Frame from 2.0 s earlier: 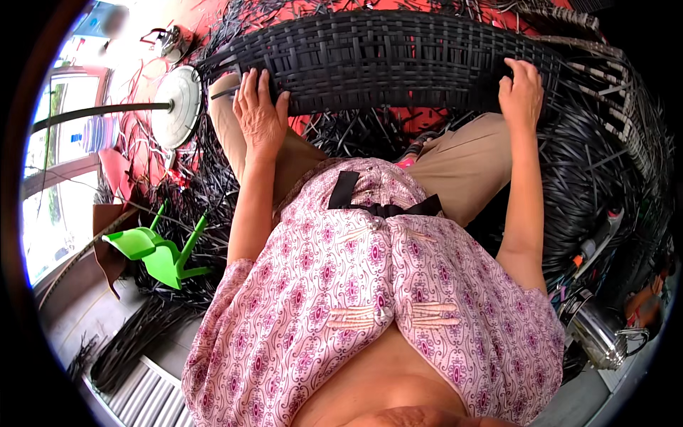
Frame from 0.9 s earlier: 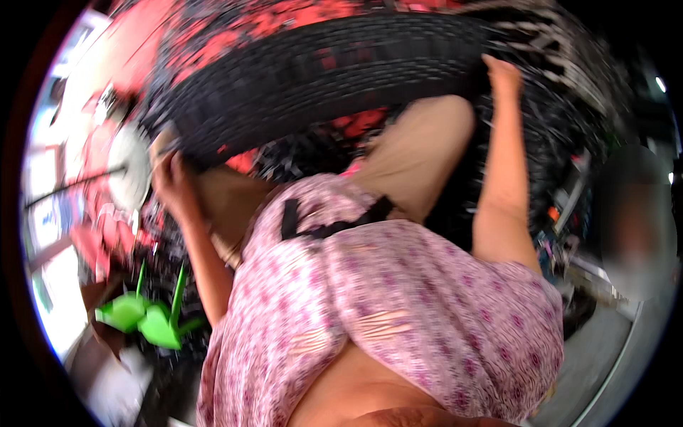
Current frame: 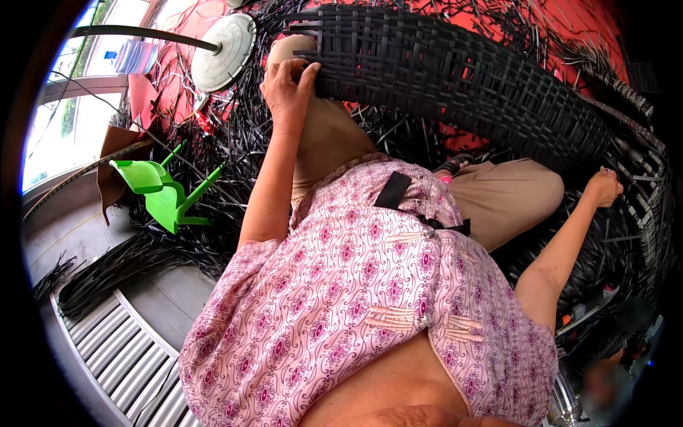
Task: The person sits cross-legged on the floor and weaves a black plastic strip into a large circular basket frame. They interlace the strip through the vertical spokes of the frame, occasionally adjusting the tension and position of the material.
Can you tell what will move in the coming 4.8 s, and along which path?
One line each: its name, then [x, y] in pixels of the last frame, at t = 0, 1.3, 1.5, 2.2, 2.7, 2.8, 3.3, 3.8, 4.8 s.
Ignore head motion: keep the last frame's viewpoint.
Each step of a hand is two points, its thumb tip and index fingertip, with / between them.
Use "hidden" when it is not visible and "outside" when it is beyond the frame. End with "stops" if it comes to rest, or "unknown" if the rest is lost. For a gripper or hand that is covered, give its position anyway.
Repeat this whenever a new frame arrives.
black woven basket frame: [454, 77] [463, 82] [466, 81] [460, 76] [493, 90] [499, 87] [477, 83] [466, 71] [475, 56]
left hand: [317, 68]/[303, 66] [399, 113]/[403, 64] [416, 94]/[410, 52] [411, 83]/[399, 45] [404, 79]/[395, 44] [404, 79]/[396, 43] [406, 82]/[398, 47] [392, 81]/[379, 51] [433, 85]/[421, 44]
right hand: [605, 167]/[608, 172] [473, 130]/[494, 95] [468, 113]/[496, 85] [492, 101]/[519, 85] [547, 122]/[568, 124] [550, 121]/[571, 121] [592, 129]/[595, 133] [609, 148]/[609, 151] [607, 140]/[607, 145]

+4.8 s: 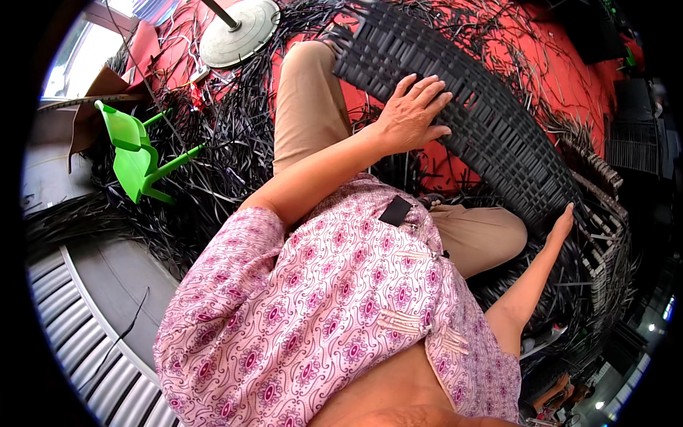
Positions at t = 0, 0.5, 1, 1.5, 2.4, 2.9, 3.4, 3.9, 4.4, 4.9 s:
black woven basket frame: [480, 112] [492, 107] [477, 87] hidden hidden hidden hidden hidden hidden hidden
black plastic strip: hidden hidden hidden hidden hidden [197, 214] [200, 171] [204, 167] [209, 162] [274, 170]
left hand: [446, 128]/[448, 91] [461, 103]/[463, 70] [357, 87]/[350, 72] [218, 217]/[221, 220] [198, 224]/[196, 226] [198, 209]/[200, 212] [207, 169]/[225, 173] [115, 208]/[120, 213] [216, 156]/[226, 167] [275, 165]/[291, 170]
right hand: [573, 205]/[571, 210] [567, 208]/[560, 216] [561, 207]/[558, 215] unknown

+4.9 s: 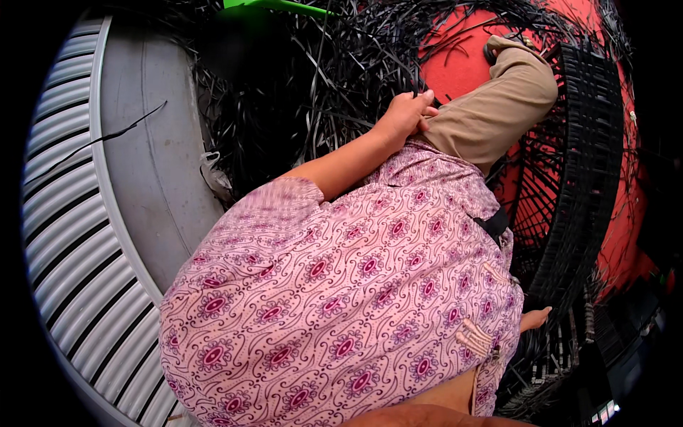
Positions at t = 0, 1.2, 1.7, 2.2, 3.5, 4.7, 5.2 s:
black woven basket frame: hidden [585, 190] [582, 183] [578, 179] [573, 180] [559, 190] [565, 179]
black plastic strip: [418, 90] [287, 81] [280, 73] [275, 79] [355, 78] hidden [558, 293]
left hand: [427, 88]/[429, 103] [287, 85]/[284, 87] [282, 78]/[279, 77] [272, 69]/[272, 77] [354, 65]/[361, 90] [628, 126]/[612, 144] [545, 286]/[524, 277]

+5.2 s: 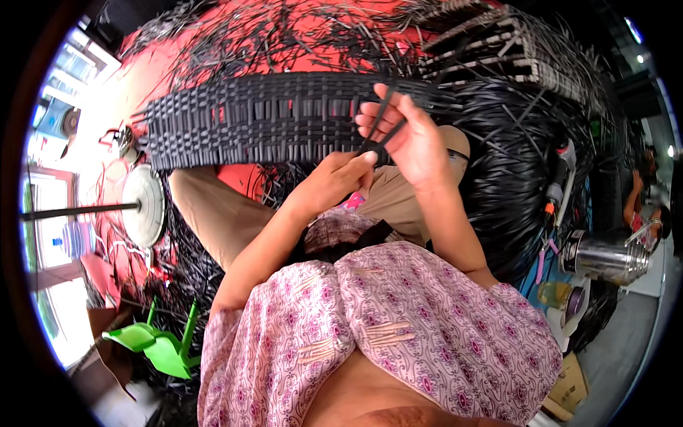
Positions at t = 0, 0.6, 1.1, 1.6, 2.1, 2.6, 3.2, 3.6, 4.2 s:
black plastic strip: [382, 123] [384, 118] [218, 231] [99, 144] [543, 163] [596, 84] [337, 118] [334, 155] [331, 183]
left hand: [373, 150]/[367, 184] [347, 162]/[347, 194] [182, 258]/[183, 261] unknown
right hand: [412, 95]/[377, 89] [432, 58]/[403, 55] [566, 80]/[563, 87] [597, 129]/[589, 128] [614, 201]/[610, 192] unknown

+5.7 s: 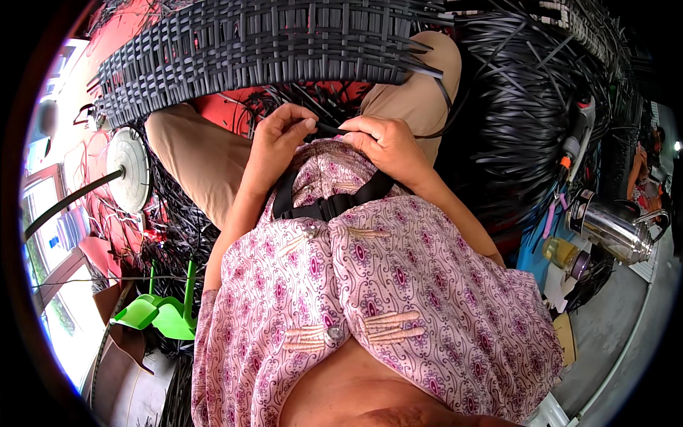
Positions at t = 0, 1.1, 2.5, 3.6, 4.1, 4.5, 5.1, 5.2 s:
black woven basket frame: [261, 48] [261, 48] [275, 39] [275, 31] [274, 31] [276, 28] [264, 36] [264, 37]
black plastic strip: [329, 129] [356, 107] [399, 31] [391, 34] [389, 32] [380, 20] [371, 4] [375, 2]
left hand: [310, 123]/[314, 120] [345, 108]/[352, 97] [389, 32]/[372, 21] [380, 30]/[372, 20] [384, 31]/[374, 25] [356, 14]/[351, 15] [356, 26]/[339, 21] [357, 26]/[338, 20]
right hand: [348, 138]/[346, 130] [360, 116]/[364, 115] [410, 39]/[407, 37] [404, 37]/[399, 39] [398, 34]/[395, 35] [407, 28]/[410, 29] [379, 16]/[373, 18] [379, 18]/[373, 17]

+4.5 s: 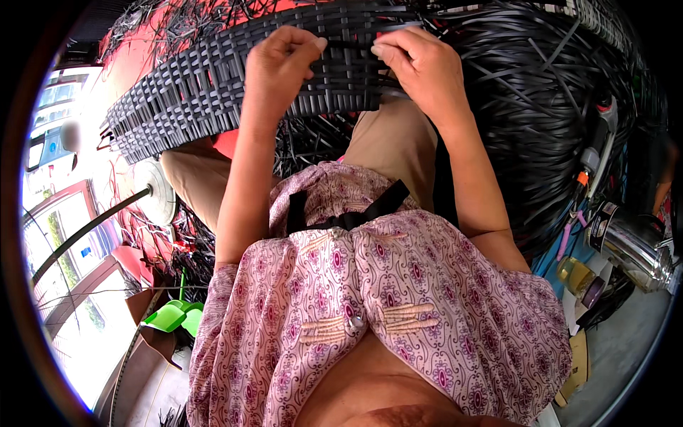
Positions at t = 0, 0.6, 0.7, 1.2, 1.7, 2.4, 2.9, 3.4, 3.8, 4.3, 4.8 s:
black woven basket frame: [243, 77] [243, 78] [244, 78] [241, 78] [241, 78] [243, 77] [240, 78] [223, 89] stops
black plastic strip: [348, 45] [341, 26] [343, 24] [343, 34] [339, 37] [340, 47] [334, 48] [276, 56] [297, 51] [307, 52] [299, 48]
left hand: [321, 44]/[318, 45] [332, 51]/[315, 47] [334, 50]/[315, 47] [329, 51]/[315, 47] [334, 50]/[316, 47] [328, 48]/[317, 43] [324, 49]/[316, 39] [252, 61]/[255, 60] [281, 53]/[278, 54] [294, 51]/[283, 52] [290, 53]/[283, 52]
right hand: [378, 49]/[384, 48] [347, 40]/[344, 41] [348, 41]/[345, 39] [343, 51]/[347, 37] [345, 49]/[347, 39] [349, 55]/[344, 45] [345, 53]/[339, 45] [296, 61]/[294, 43] [303, 49]/[305, 51] [310, 51]/[314, 51] [308, 52]/[303, 46]

